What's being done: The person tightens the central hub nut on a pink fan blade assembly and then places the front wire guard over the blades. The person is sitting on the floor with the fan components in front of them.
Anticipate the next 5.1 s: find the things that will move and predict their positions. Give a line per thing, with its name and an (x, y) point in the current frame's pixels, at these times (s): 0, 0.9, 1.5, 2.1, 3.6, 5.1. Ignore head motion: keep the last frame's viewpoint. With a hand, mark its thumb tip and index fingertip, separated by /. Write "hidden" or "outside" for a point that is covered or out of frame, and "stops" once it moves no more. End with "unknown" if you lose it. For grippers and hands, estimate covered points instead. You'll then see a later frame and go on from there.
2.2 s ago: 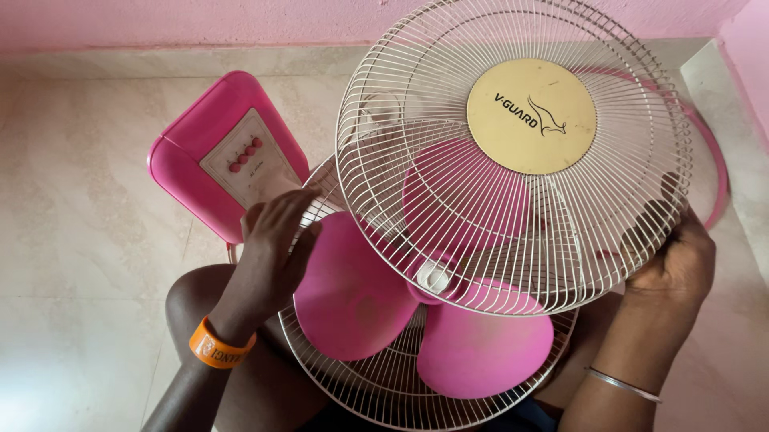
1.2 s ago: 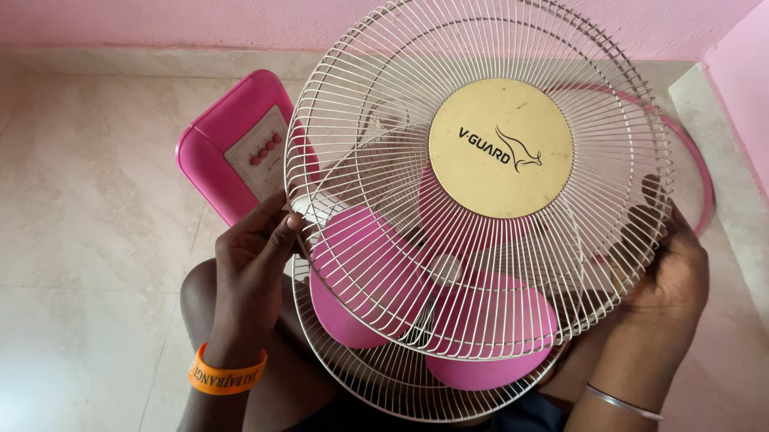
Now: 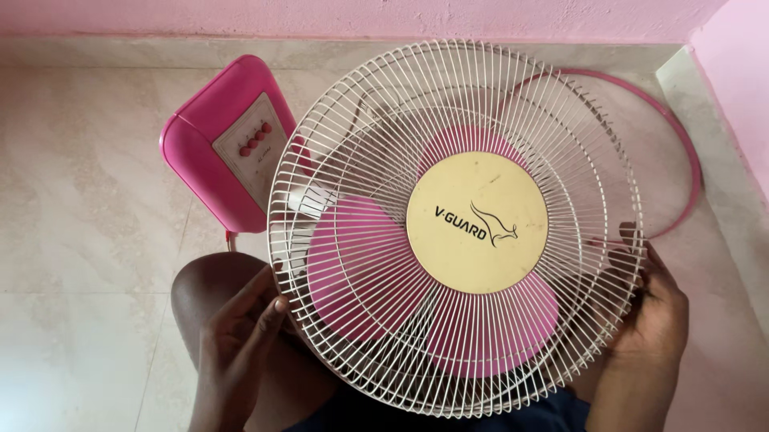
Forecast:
white wire front fan guard with V-Guard badge: (466, 226) (461, 269) (450, 264) (450, 257) stops
left hand: (279, 302)/(275, 266) (317, 351)/(289, 306) (324, 352)/(295, 309) (328, 343)/(296, 304) (338, 340)/(291, 296) (336, 330)/(292, 295)
right hand: (643, 258)/(629, 231) (650, 290)/(620, 270) (603, 266)/(591, 254) (596, 263)/(585, 253) (589, 265)/(577, 258) (585, 268)/(584, 253)

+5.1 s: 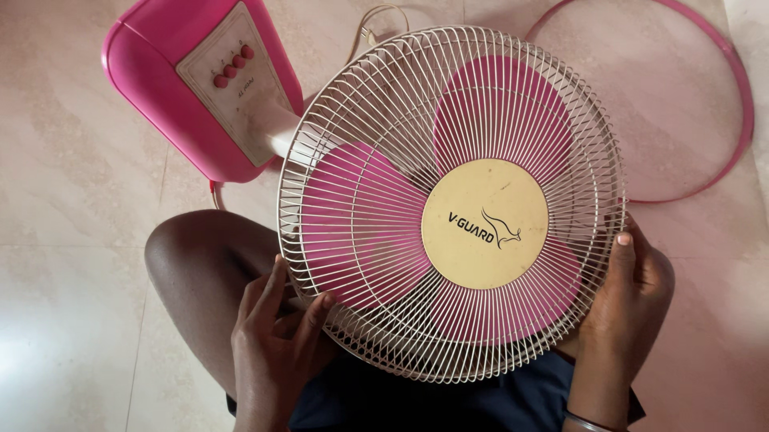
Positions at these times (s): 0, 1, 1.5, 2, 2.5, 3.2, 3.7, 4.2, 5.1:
left hand: (330, 294)/(280, 254) (324, 294)/(280, 255) (321, 293)/(277, 250) (317, 288)/(274, 247) (314, 288)/(274, 245) (314, 279)/(276, 242) (316, 270)/(286, 237) (315, 271)/(293, 236) (317, 260)/(289, 226)
right hand: (623, 229)/(622, 210) (619, 227)/(617, 202) (655, 205)/(661, 187) (638, 183)/(642, 178) (641, 177)/(643, 195) (648, 178)/(651, 187) (645, 185)/(643, 192) (667, 164)/(641, 163) (661, 178)/(619, 182)

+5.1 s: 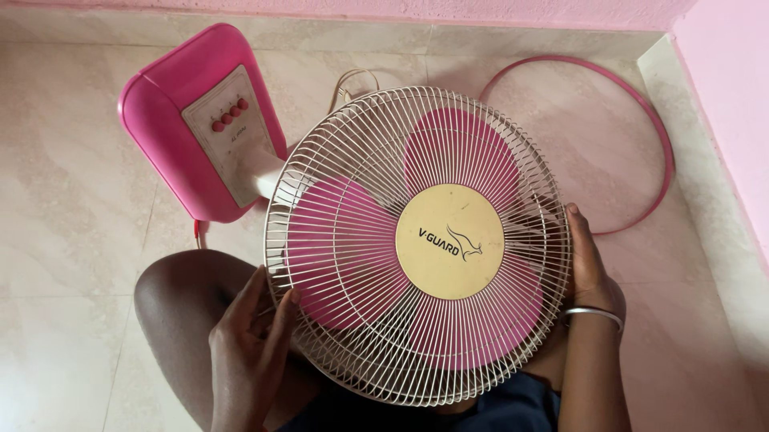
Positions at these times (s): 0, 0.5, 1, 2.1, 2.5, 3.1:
white wire front fan guard with V-Guard badge: (434, 244) (438, 235) (437, 238) (437, 240) (433, 234) (437, 222)
pink table fan body with blades and rear guard: (336, 214) (333, 209) (324, 210) (319, 211) (316, 207) (333, 209)
left hand: (294, 296)/(264, 267) (296, 264)/(266, 232) (303, 254)/(274, 218) (290, 251)/(272, 217) (291, 254)/(266, 219) (302, 234)/(274, 201)
right hand: (577, 204)/(550, 212) (574, 197)/(557, 209) (576, 203)/(556, 205) (580, 204)/(563, 186) (570, 205)/(556, 177) (573, 202)/(563, 180)

